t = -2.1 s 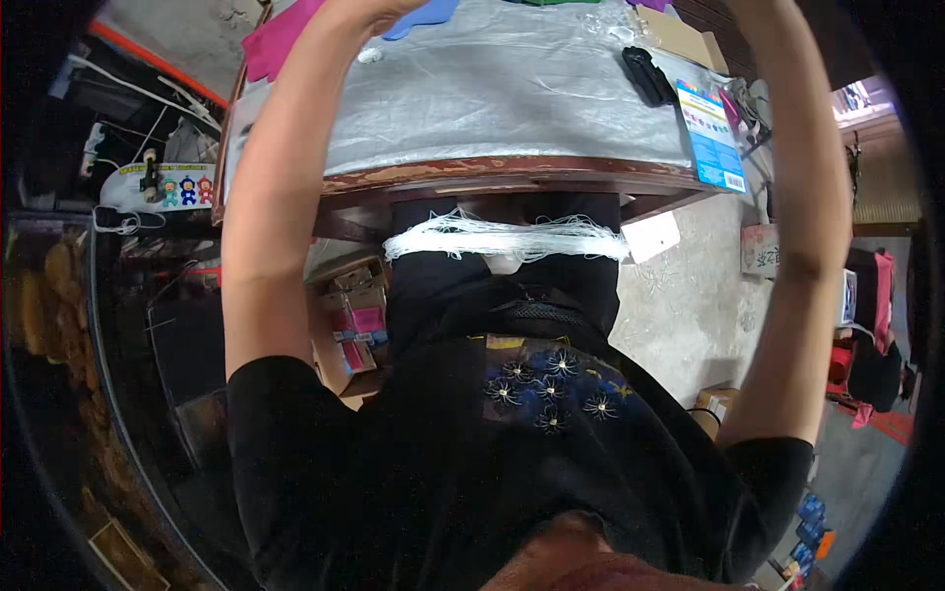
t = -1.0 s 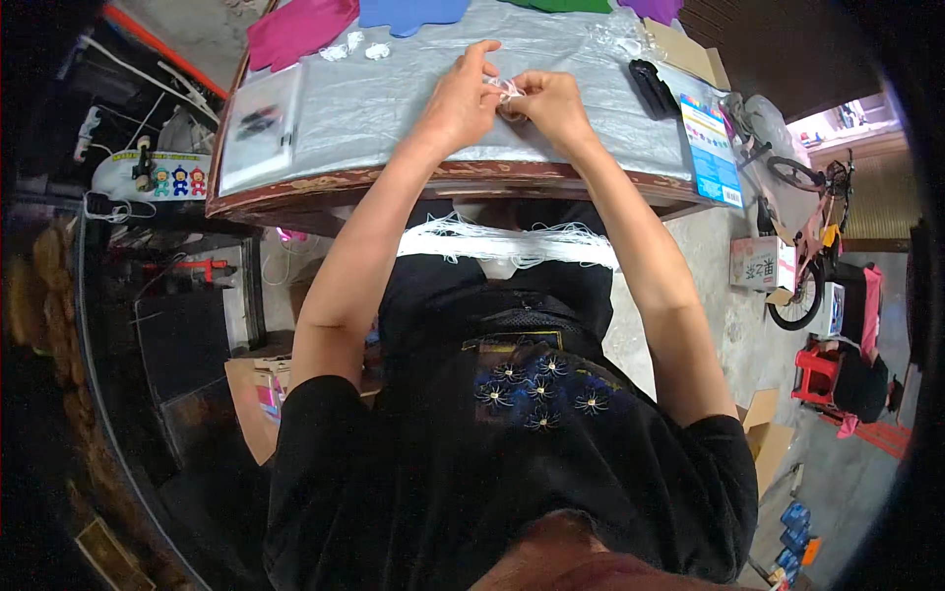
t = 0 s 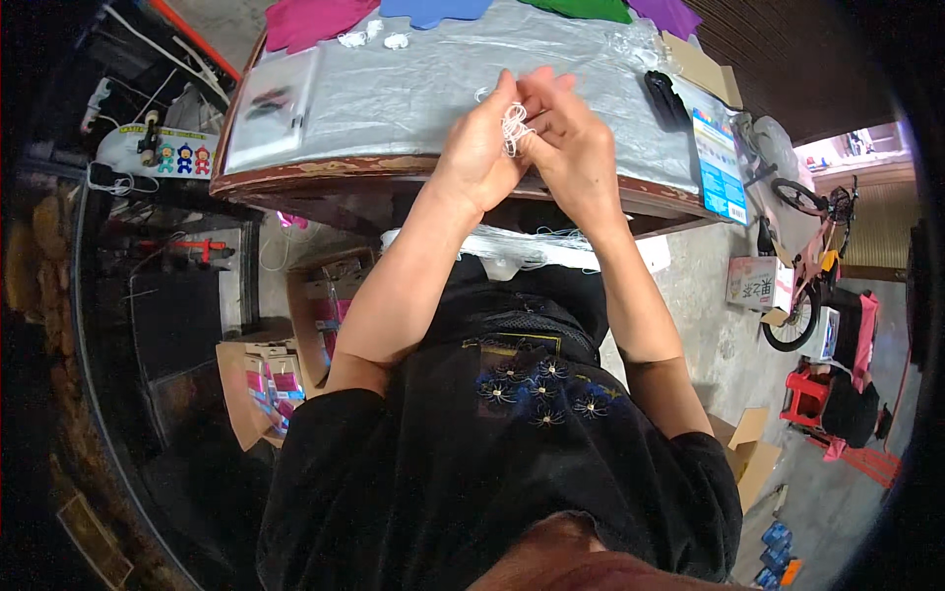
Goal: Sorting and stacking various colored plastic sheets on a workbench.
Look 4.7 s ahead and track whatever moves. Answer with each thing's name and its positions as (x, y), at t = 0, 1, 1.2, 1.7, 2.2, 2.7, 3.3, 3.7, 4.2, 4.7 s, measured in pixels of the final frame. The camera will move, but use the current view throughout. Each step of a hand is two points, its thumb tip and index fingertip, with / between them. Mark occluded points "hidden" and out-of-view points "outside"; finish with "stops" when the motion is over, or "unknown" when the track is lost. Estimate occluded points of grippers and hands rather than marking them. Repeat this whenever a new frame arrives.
white string: (514, 127) hidden hidden hidden hidden (370, 88) (370, 88) (355, 46) (363, 64) (363, 64)
left hand: (489, 62)/(553, 74) (469, 71)/(542, 64) (439, 66)/(530, 52) (477, 50)/(529, 38) (469, 62)/(470, 33) (360, 43)/(349, 27) (400, 49)/(367, 35) (371, 58)/(336, 37) (502, 222)/(502, 217) (542, 233)/(532, 234)
right hand: (518, 140)/(512, 117) (503, 80)/(509, 45) (490, 115)/(488, 64) (471, 107)/(481, 35) (525, 95)/(512, 18) (632, 135)/(628, 125) (622, 139)/(618, 131) (626, 138)/(619, 131) (616, 252)/(616, 239) (614, 265)/(616, 255)

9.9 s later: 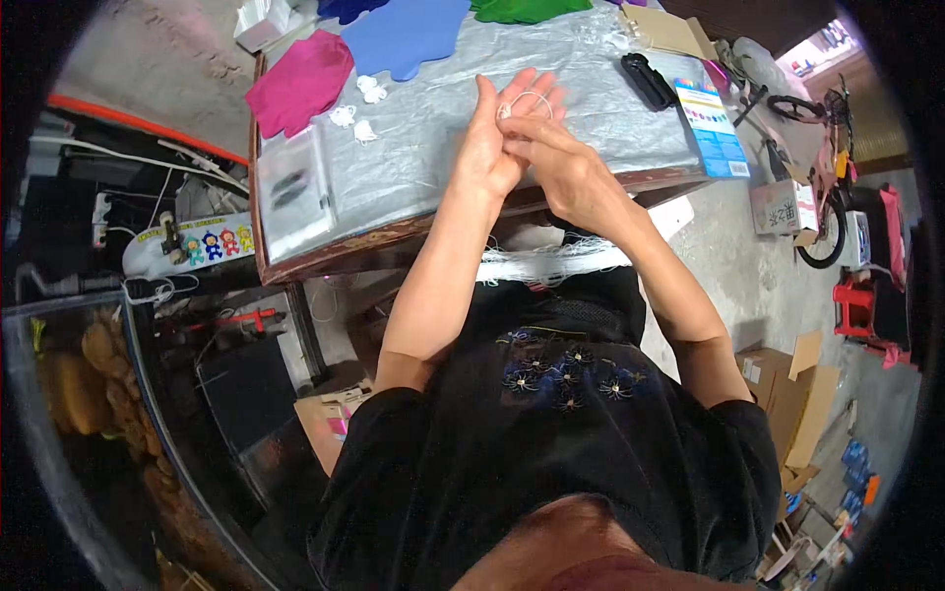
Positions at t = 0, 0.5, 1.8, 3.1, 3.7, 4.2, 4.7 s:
white string: (517, 108) hidden hidden (381, 111) stops
left hand: (474, 72)/(533, 70) (490, 99)/(498, 73) (407, 75)/(382, 74) (571, 229)/(567, 227) (569, 235)/(558, 238) (558, 222)/(559, 223) (562, 225)/(562, 226)
right hand: (534, 150)/(517, 129) (513, 109)/(486, 50) (649, 164)/(626, 149) (655, 261)/(652, 253) (647, 261)/(644, 253) (629, 232)/(622, 217) (588, 218)/(586, 220)

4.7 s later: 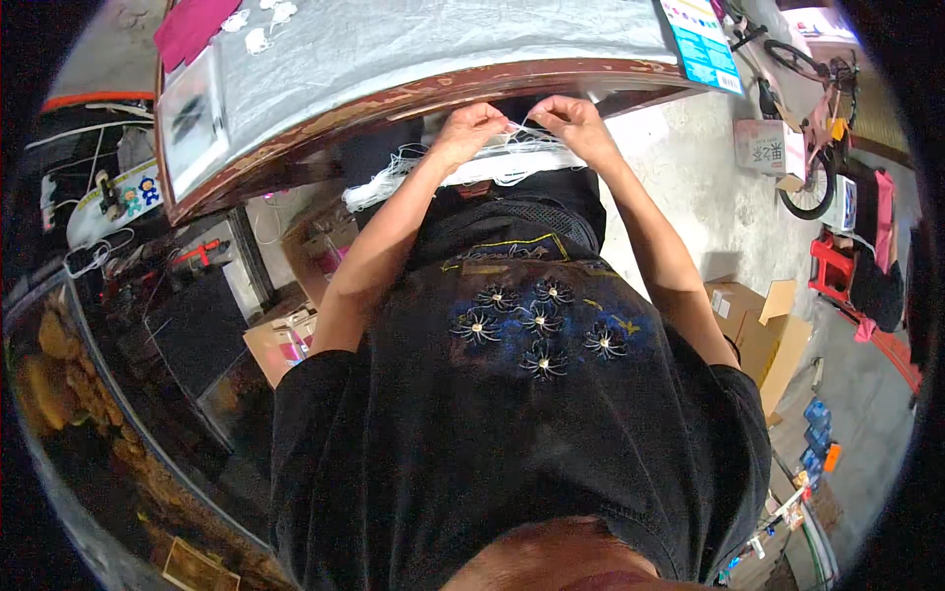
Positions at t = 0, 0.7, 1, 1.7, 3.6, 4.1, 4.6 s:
white string: (520, 126) (489, 73) (488, 112) (487, 139) (450, 6) outside (338, 23)
left hand: (504, 123)/(505, 126) (445, 46)/(463, 2) (432, 54)/(466, 69) (437, 143)/(441, 144) unknown

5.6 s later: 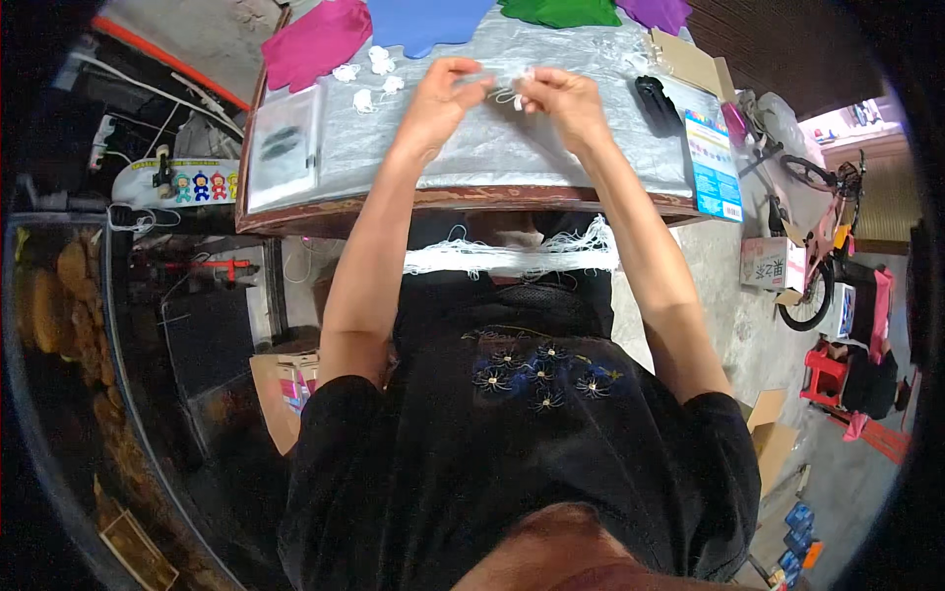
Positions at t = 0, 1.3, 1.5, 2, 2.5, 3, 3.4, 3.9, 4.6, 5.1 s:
white string: (363, 100) (363, 100) (363, 100) (363, 100) (363, 100) (363, 100) (363, 100) (344, 92) hidden hidden
white string: (393, 84) (393, 84) (393, 84) (393, 84) (393, 84) (393, 84) (393, 84) (364, 85) hidden hidden
white string: (512, 92) (497, 116) hidden hidden hidden (435, 104) (408, 92) (387, 87) hidden hidden
left hand: (483, 82)/(472, 68) (458, 66)/(524, 69) (491, 74)/(531, 71) (430, 79)/(512, 38) (437, 75)/(502, 41) (388, 63)/(430, 49) (352, 78)/(348, 65) (356, 96)/(342, 74) (468, 229)/(473, 222) (481, 237)/(476, 237)
right hand: (516, 88)/(516, 84) (520, 127)/(506, 95) (516, 79)/(521, 33) (437, 136)/(428, 53) (439, 141)/(416, 55) (445, 105)/(434, 91) (414, 89)/(411, 84) (401, 90)/(405, 79) (613, 265)/(611, 247) (617, 286)/(620, 272)

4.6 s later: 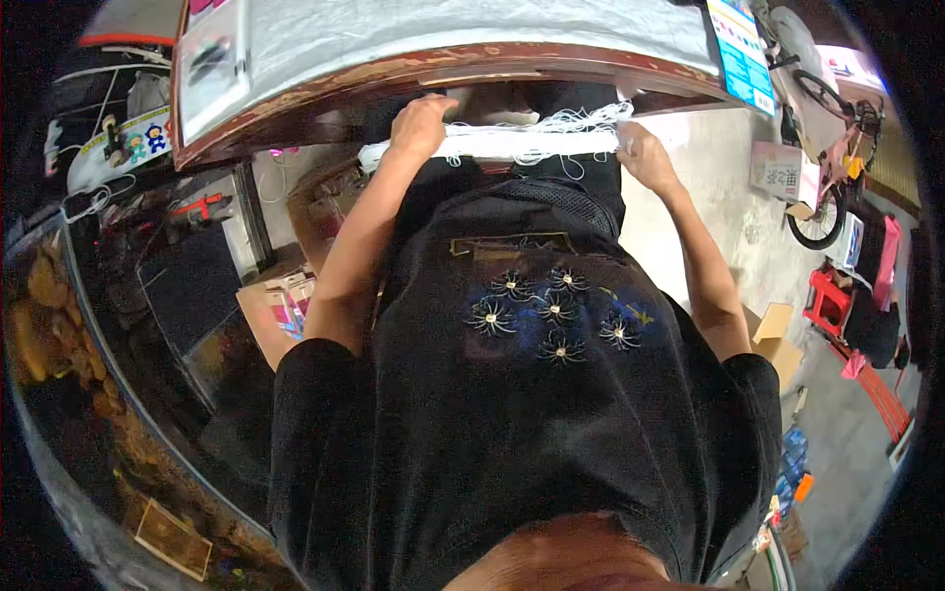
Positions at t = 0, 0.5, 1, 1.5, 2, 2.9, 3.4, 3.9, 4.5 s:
white string: hidden (494, 121) (473, 105) (439, 59) (403, 60) (507, 13) (578, 71) outside outside
left hand: (447, 110)/(453, 101) (465, 118)/(459, 119) (420, 110)/(424, 103) unknown
right hand: (621, 148)/(619, 128) (626, 172)/(629, 157) (599, 106)/(578, 87) outside unknown

